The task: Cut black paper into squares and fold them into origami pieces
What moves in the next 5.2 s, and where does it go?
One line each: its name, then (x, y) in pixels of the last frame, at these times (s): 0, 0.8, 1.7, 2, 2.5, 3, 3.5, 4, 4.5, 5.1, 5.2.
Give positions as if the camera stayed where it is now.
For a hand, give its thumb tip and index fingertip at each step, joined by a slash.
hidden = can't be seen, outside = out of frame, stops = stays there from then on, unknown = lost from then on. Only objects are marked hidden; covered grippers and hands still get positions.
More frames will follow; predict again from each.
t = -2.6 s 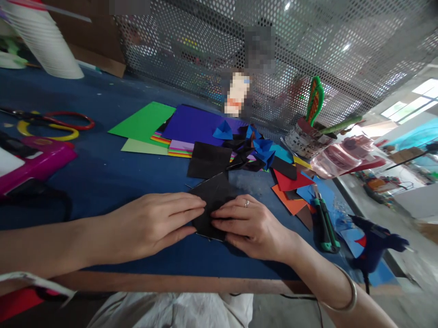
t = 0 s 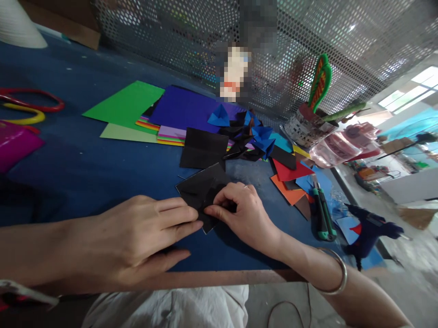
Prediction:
left hand: (190, 240)/(207, 230) (187, 243)/(206, 230) (185, 251)/(200, 235) (184, 254)/(203, 236) (184, 253)/(211, 234) (179, 250)/(213, 236) (178, 247)/(205, 238) (201, 230)/(214, 223) (195, 236)/(206, 236) (177, 239)/(194, 237) (173, 240)/(193, 238)
right hand: (204, 208)/(214, 210) (207, 210)/(217, 198) (229, 207)/(225, 194) (218, 215)/(222, 195) (208, 219)/(218, 192) (224, 213)/(223, 187) (231, 209)/(224, 187) (210, 210)/(220, 191) (213, 210)/(221, 191) (227, 206)/(221, 189) (230, 205)/(222, 190)

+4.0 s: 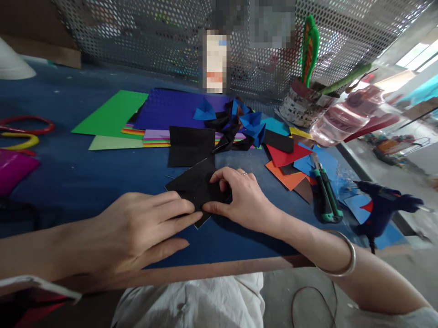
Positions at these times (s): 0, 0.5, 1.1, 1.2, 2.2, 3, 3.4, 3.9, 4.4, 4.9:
folded black origami paper: (196, 191) (194, 192) (194, 192) (194, 192) (194, 194) (193, 204) (193, 210) (194, 205) stops
black paper square with pale edges: (196, 186) (196, 186) (196, 186) (196, 186) (202, 193) (199, 200) stops
left hand: (186, 227)/(203, 218) (174, 234)/(194, 231) (159, 238)/(183, 234) (156, 240)/(182, 235) (158, 252)/(185, 231) (157, 219)/(179, 214) (162, 227)/(187, 221) (167, 242)/(195, 232) (165, 245)/(189, 231) (163, 247)/(188, 231)
right hand: (203, 206)/(211, 186) (207, 206)/(212, 185) (220, 200)/(212, 184) (224, 198)/(212, 185) (223, 180)/(213, 169) (205, 214)/(200, 215) (217, 221)/(197, 218) (208, 219)/(210, 224) (209, 204)/(213, 212) (213, 204)/(216, 214)

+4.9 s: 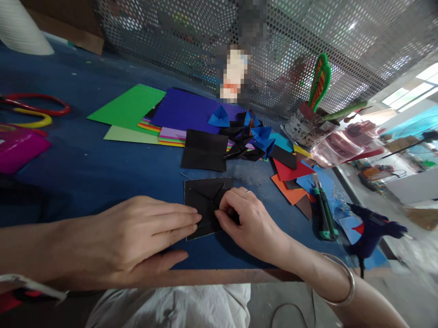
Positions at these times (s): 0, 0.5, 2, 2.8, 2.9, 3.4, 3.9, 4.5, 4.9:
left hand: (183, 246)/(201, 233) (188, 233)/(212, 227) (182, 232)/(209, 228) (168, 238)/(200, 232) (170, 240)/(201, 234) (170, 239)/(204, 233) (162, 238)/(203, 231) (161, 256)/(191, 228) (173, 244)/(204, 236)
right hand: (222, 209)/(226, 220) (222, 210)/(226, 219) (228, 215)/(228, 197) (234, 216)/(229, 201) (228, 218)/(226, 200) (206, 222)/(220, 199) (225, 218)/(225, 200) (235, 215)/(228, 200) (245, 191)/(230, 181)

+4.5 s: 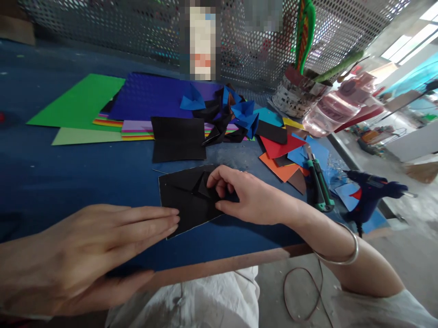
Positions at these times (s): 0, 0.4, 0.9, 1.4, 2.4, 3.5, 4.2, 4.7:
folded black origami paper: (190, 198) (192, 196) (189, 197) (181, 181) (165, 129) (156, 154) (164, 154) (160, 153)
left hand: (144, 260)/(172, 227) (148, 249)/(182, 233) (151, 227)/(178, 220) (156, 187)/(166, 155) (145, 133)/(143, 117) (128, 133)/(144, 156) (144, 142)/(142, 165) (146, 145)/(148, 164)
right hand: (221, 204)/(211, 190) (227, 177)/(207, 169) (214, 184)/(204, 192) (210, 184)/(199, 196) (148, 156)/(170, 138) (159, 166)/(179, 157) (162, 159)/(183, 161) (162, 146)/(181, 155)

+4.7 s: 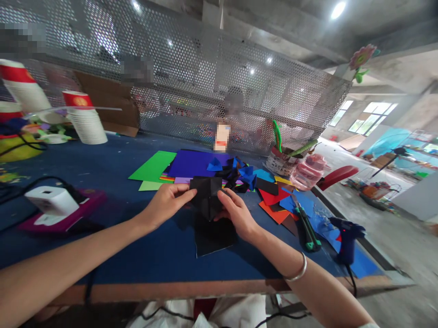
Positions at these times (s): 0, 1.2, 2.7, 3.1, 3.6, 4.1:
left hand: (203, 192)/(195, 202) (201, 193)/(201, 195) (203, 210)/(200, 213) (205, 204)/(201, 209) (202, 199)/(198, 204) (200, 194)/(194, 200)
right hand: (215, 192)/(214, 198) (212, 190)/(213, 206) (218, 189)/(216, 203) (218, 192)/(213, 205) (212, 196)/(214, 205) (205, 206)/(212, 208)

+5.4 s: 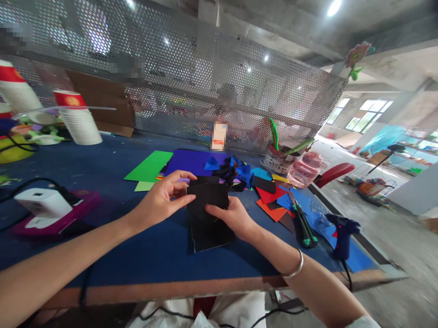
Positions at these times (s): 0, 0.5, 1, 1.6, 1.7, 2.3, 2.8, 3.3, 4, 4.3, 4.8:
folded black origami paper: (207, 200) (207, 201) (209, 202) (212, 202) (211, 203) (208, 207) (206, 208) (205, 205) (197, 205) (198, 203) (198, 208)
left hand: (196, 196)/(195, 183) (198, 198)/(197, 184) (194, 204)/(205, 195) (194, 204)/(213, 192) (194, 205)/(212, 192) (193, 204)/(213, 184) (195, 199)/(197, 201) (204, 206)/(197, 202) (203, 204)/(203, 211) (208, 213)/(196, 224) (202, 203)/(200, 207)
right hand: (201, 210)/(205, 208) (203, 210)/(205, 207) (206, 211)/(208, 206) (204, 213)/(210, 215) (205, 214)/(211, 218) (207, 218)/(213, 222) (197, 218)/(197, 205) (206, 209)/(208, 211) (201, 214)/(208, 221) (206, 206)/(213, 214) (202, 214)/(211, 220)

